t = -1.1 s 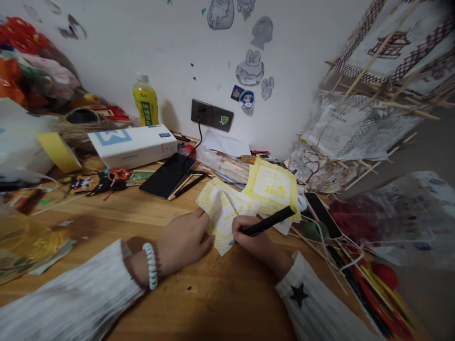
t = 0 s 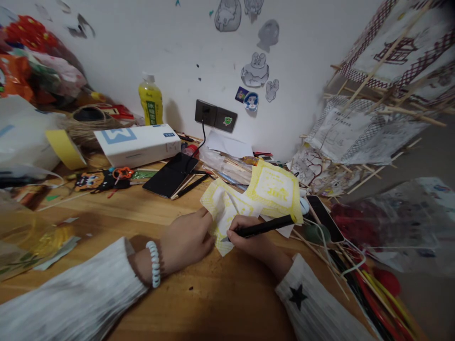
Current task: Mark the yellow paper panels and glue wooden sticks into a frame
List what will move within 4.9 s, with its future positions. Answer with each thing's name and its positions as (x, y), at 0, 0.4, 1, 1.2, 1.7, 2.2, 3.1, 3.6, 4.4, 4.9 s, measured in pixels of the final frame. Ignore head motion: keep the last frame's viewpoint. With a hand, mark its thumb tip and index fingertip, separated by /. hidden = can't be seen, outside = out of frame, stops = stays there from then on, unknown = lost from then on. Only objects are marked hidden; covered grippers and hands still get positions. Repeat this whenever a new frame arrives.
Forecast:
black marker with yellow end: (262, 227) (267, 224) (268, 231) (269, 232) (267, 235) (267, 238) (275, 230) (275, 231) (272, 247) (272, 244)
left hand: (210, 233)/(211, 225) (210, 233)/(212, 223) (211, 233)/(211, 224) (213, 234)/(211, 226) (217, 237)/(210, 227) (217, 237)/(210, 228) (218, 230)/(209, 189) (218, 247)/(225, 227) stops
right hand: (229, 233)/(233, 239) (238, 233)/(242, 239) (231, 232)/(235, 239) (232, 234)/(236, 241) (232, 238)/(234, 243) (230, 244)/(233, 250) (238, 228)/(238, 234) (238, 230)/(238, 237) (232, 243)/(234, 250) unknown

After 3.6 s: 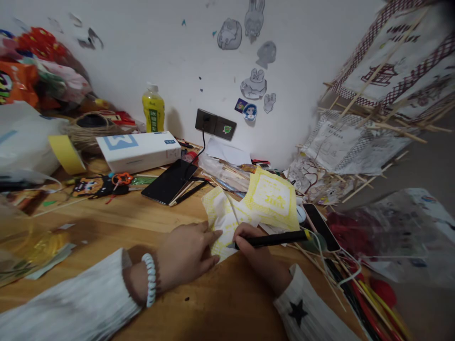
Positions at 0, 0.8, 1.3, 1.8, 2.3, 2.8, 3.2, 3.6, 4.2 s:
black marker with yellow end: (273, 240) (269, 256) (269, 252) (269, 249) (271, 240) (271, 244) (277, 234) (276, 243) (252, 234)
yellow-patterned paper panel: (227, 221) (226, 221) (227, 220) (226, 220) (227, 220) (227, 220) (227, 220) (222, 226) (216, 224)
left hand: (216, 256)/(222, 235) (215, 256)/(222, 236) (214, 257)/(221, 236) (214, 257)/(221, 237) (215, 256)/(221, 236) (215, 256)/(221, 235) (212, 257)/(221, 239) (201, 233)/(220, 235) (204, 240)/(215, 229)
right hand: (236, 238)/(236, 245) (230, 252)/(232, 258) unknown

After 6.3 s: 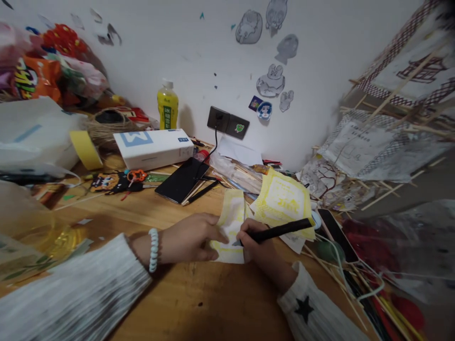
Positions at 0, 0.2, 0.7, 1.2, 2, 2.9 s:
black marker with yellow end: (277, 231) (285, 257) (276, 263) (276, 259) (281, 243) (280, 252)
right hand: (240, 235)/(244, 244) (240, 245)/(243, 252) (232, 258)/(236, 264) (234, 254)/(239, 261) (243, 251)/(247, 259) (236, 250)/(242, 260)

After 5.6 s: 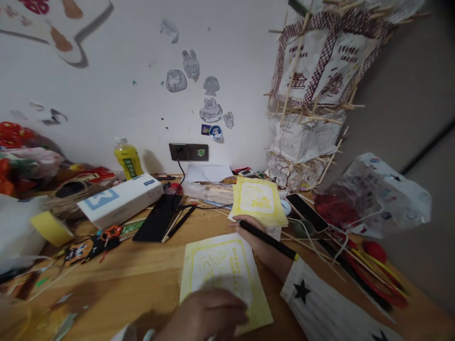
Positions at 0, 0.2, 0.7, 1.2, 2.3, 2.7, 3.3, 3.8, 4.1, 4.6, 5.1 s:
black marker with yellow end: (267, 240) (264, 246) (268, 240) (266, 232) (255, 234) (257, 229) (256, 229) (262, 233) (259, 235) (264, 231) (259, 234)
yellow-patterned paper panel: (222, 281) (221, 282) (199, 285) (201, 286) (201, 290) stops
left hand: (234, 329)/(251, 326) (225, 292)/(237, 287) (225, 276)/(234, 268) (226, 291)/(239, 271) (222, 296)/(240, 280) (224, 297)/(241, 280) (224, 297)/(240, 277) (225, 296)/(239, 272) stops
right hand: (238, 228)/(235, 221) (238, 226)/(235, 219) (239, 228)/(238, 225) (241, 238)/(239, 235) (235, 250)/(239, 257) (239, 243)/(244, 252) (239, 245)/(245, 252) (239, 242)/(243, 249) (236, 246)/(239, 254) (239, 237)/(242, 243) (238, 246)/(240, 252)

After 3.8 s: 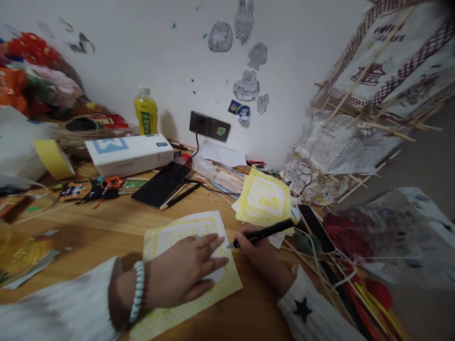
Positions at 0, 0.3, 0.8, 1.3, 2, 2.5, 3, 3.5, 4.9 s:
left hand: (209, 284)/(230, 264) (209, 285)/(229, 263) (211, 284)/(230, 264) (210, 285)/(229, 265) (211, 283)/(230, 261) (206, 293)/(230, 272) stops

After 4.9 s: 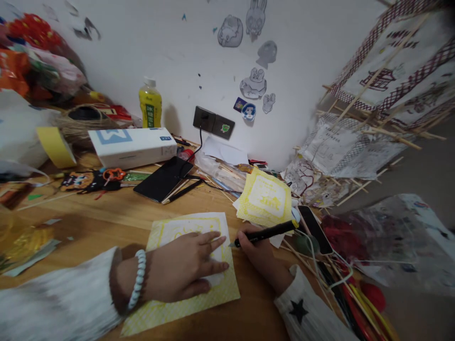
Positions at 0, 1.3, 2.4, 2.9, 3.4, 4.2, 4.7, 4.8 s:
left hand: (208, 287)/(230, 267) (205, 290)/(231, 270) (201, 296)/(230, 263) stops

